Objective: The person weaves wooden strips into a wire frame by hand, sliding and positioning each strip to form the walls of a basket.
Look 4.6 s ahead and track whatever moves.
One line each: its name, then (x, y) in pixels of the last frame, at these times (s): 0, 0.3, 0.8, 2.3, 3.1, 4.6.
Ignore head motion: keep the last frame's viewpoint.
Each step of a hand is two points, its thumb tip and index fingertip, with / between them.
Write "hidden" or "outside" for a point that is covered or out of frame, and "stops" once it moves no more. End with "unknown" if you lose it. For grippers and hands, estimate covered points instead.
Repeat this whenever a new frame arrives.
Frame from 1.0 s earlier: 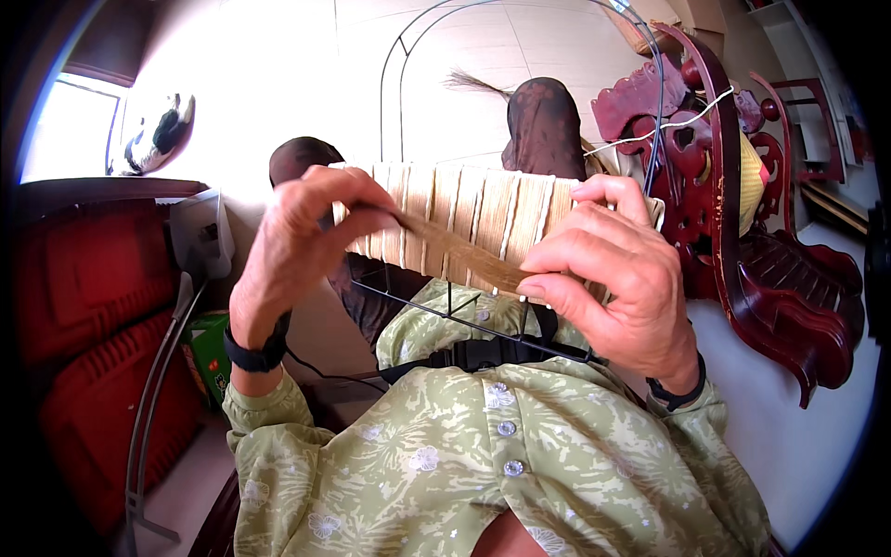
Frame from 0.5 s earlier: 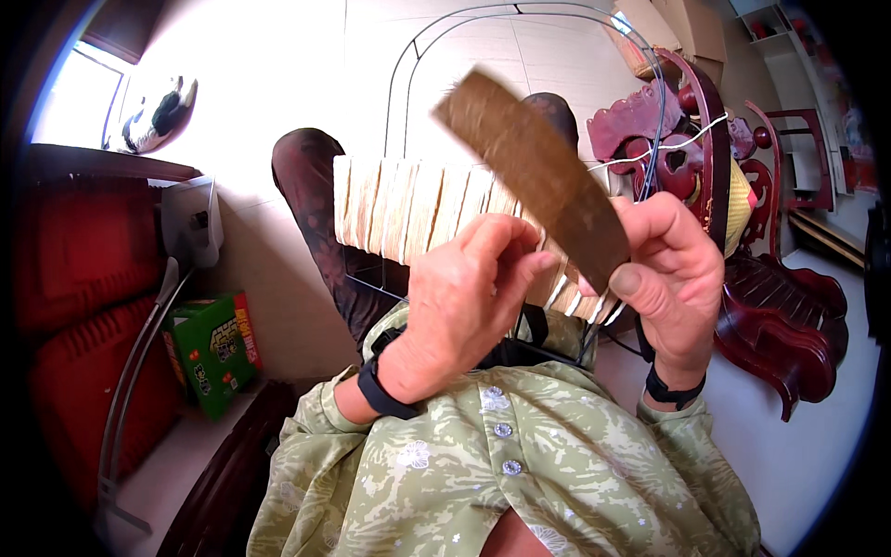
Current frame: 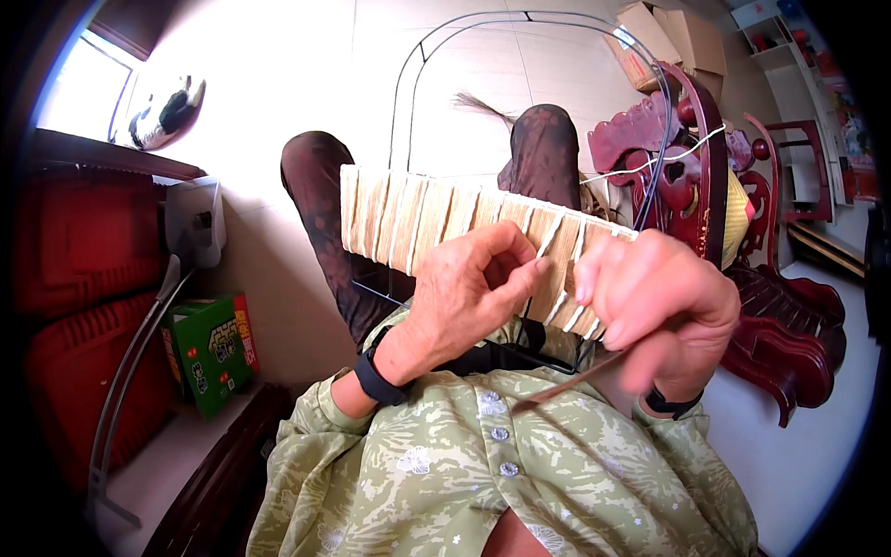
brown wooden strip: (585, 376) (523, 283) (539, 270) (550, 270) (531, 258) (537, 274)
left hand: (539, 268)/(521, 271) (534, 252)/(524, 263) (529, 258)/(519, 261) (530, 269)/(513, 276) (519, 268)/(524, 250) (512, 284)/(498, 284)
right hand: (589, 363)/(598, 318) (555, 283)/(566, 279) (563, 280)/(579, 279) (570, 287)/(583, 288) (564, 270)/(571, 275) (574, 288)/(585, 282)

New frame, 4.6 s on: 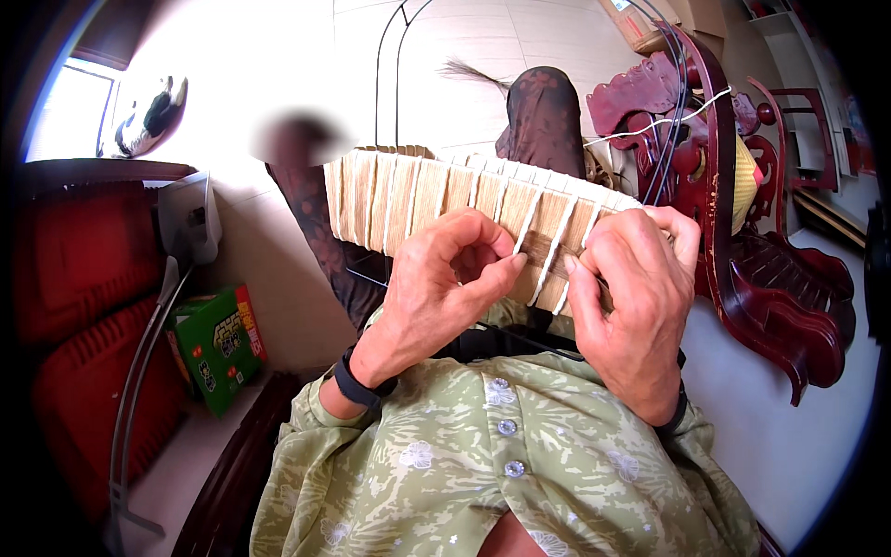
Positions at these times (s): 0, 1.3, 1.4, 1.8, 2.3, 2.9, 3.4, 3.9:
wire basket frame with woven wall: (487, 202) (493, 197) (493, 195) (507, 211) (493, 212) (485, 210) (512, 218) (482, 230)
brown wooden strip: (540, 251) (528, 242) (530, 241) (540, 243) (485, 234) (478, 211) (513, 212) (497, 188)
left hand: (514, 262)/(499, 262) (504, 227)/(492, 233) (502, 229)/(491, 235) (439, 216)/(425, 207) (330, 200)/(338, 189) (330, 159)/(336, 153) (413, 135)/(408, 145) (439, 148)/(424, 173)
right hand: (582, 266)/(594, 259) (556, 257)/(577, 250) (557, 257)/(578, 252) (647, 202)/(649, 178) (611, 198)/(609, 192) (616, 168)/(615, 173) (709, 130)/(680, 167) (592, 181)/(613, 122)

